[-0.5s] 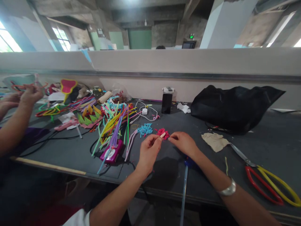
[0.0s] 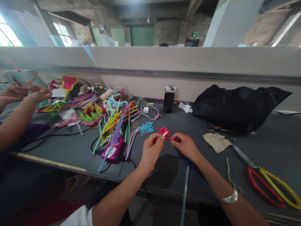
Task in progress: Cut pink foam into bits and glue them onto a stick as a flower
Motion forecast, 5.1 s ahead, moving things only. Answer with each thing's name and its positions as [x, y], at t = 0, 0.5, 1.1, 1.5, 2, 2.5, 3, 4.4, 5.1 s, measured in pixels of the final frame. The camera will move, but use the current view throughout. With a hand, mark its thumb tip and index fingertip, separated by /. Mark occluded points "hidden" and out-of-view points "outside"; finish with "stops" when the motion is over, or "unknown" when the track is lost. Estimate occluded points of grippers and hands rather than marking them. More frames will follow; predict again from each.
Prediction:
pale stick with pink petals: [165, 134] [174, 140] [172, 139] [164, 136] [159, 132] [160, 132] [167, 136] [176, 142] [178, 145]
pink foam bit: [170, 139] [172, 141] [175, 144] [174, 147] [172, 151] stops
left hand: [165, 137]/[164, 141] [177, 143]/[174, 147] [175, 143]/[171, 148] [170, 141]/[167, 144] [160, 135]/[163, 139] [162, 135]/[164, 139] [174, 141]/[174, 146] [176, 144]/[177, 152] [177, 147]/[179, 155]
right hand: [172, 141]/[172, 142] [178, 149]/[176, 150] [178, 146]/[177, 147] [177, 146]/[176, 149] [173, 141]/[171, 141] [164, 138]/[165, 138] [179, 146]/[179, 148] [188, 145]/[186, 147] [186, 145]/[184, 147]

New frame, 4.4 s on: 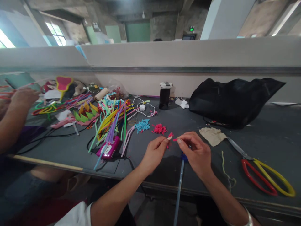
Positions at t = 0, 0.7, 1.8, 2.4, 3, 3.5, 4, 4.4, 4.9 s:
blue hot glue gun: [184, 156] [184, 156] [184, 156] [184, 156] [184, 156] [187, 154] [200, 147] [216, 138] [199, 149]
pale stick with pink petals: [169, 138] [171, 141] [171, 141] [168, 139] [159, 131] [155, 130] [159, 132] [160, 132] [165, 135]
left hand: [169, 140]/[170, 147] [170, 142]/[172, 150] [170, 144]/[173, 152] [168, 140]/[166, 144] [161, 133]/[161, 138] [156, 132]/[157, 136] [159, 133]/[161, 137] [160, 134]/[161, 137] [164, 137]/[163, 142]
right hand: [180, 140]/[179, 142] [178, 140]/[177, 142] [179, 140]/[178, 144] [186, 138]/[184, 138] [183, 140]/[181, 141] [194, 156]/[193, 147] unknown

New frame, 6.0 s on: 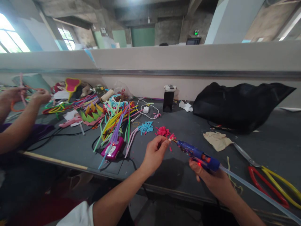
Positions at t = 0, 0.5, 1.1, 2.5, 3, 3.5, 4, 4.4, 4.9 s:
blue hot glue gun: [200, 156] [201, 156] [201, 156] [203, 156] [197, 151] [194, 157] [190, 160] stops
pale stick with pink petals: [170, 139] [171, 139] [170, 139] [170, 139] [164, 135] [157, 131] [154, 129] [154, 129] [165, 134]
left hand: [169, 141]/[169, 145] [169, 141]/[169, 145] [169, 141]/[169, 146] [170, 141]/[170, 145] [164, 136]/[164, 140] [158, 132]/[157, 138] [155, 131]/[154, 135] [155, 131]/[155, 136] [166, 136]/[166, 140]
right hand: [189, 162]/[190, 163] [189, 162]/[191, 164] [189, 162]/[192, 163] [190, 160]/[193, 163] [197, 155]/[200, 151] [198, 163]/[197, 157] [172, 137]/[169, 136] [163, 133]/[164, 134] [173, 139]/[172, 141]

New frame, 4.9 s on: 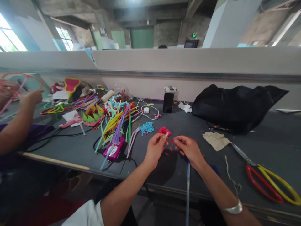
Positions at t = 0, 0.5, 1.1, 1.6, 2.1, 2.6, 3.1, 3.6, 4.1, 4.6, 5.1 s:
pale stick with pink petals: [166, 134] [169, 136] [171, 137] [174, 140] [174, 141] [174, 142] [174, 141] [171, 139] [164, 135] [160, 132] [160, 132]
pink foam bit: [172, 142] [169, 143] [172, 143] [178, 140] [177, 141] [177, 141] [177, 141] hidden hidden hidden hidden
right hand: [174, 139]/[172, 141] [169, 142]/[168, 144] [174, 143]/[173, 146] [183, 139]/[182, 143] [181, 141]/[181, 145] [181, 142]/[180, 144] [181, 140]/[180, 143] [185, 142]/[185, 139] [184, 139]/[183, 139] [169, 141]/[169, 143] [169, 139]/[170, 142]

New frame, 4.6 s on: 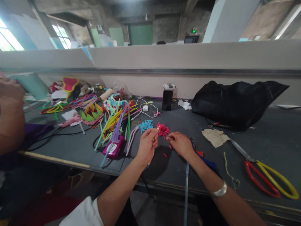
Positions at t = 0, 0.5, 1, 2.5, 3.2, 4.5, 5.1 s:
pale stick with pink petals: [158, 130] [159, 130] [168, 134] [174, 139] [173, 138] [176, 141] [177, 141]
pink foam bit: [167, 138] [168, 136] [182, 135] [176, 138] [176, 137] hidden hidden
left hand: [159, 130]/[157, 133] [161, 131]/[159, 135] [169, 135]/[167, 139] [173, 140]/[173, 144] [172, 139]/[172, 141] [175, 142]/[175, 143] [176, 143]/[174, 142]
right hand: [168, 138]/[168, 140] [167, 137]/[168, 139] [182, 137]/[183, 136] [179, 139]/[179, 139] [179, 139]/[179, 134] [186, 145]/[186, 140] [184, 146]/[184, 143]

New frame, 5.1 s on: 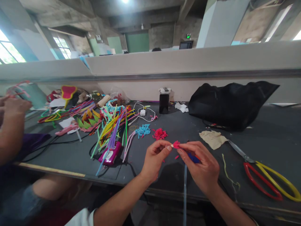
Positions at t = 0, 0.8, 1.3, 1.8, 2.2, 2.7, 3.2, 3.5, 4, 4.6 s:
left hand: [172, 148]/[171, 147] [172, 147]/[175, 150] [174, 150]/[175, 151] [176, 151]/[176, 152] [172, 148]/[173, 151] [173, 148]/[175, 152] [173, 150]/[174, 151] [173, 150]/[172, 149] [175, 151]/[174, 151] [176, 153]/[175, 153]

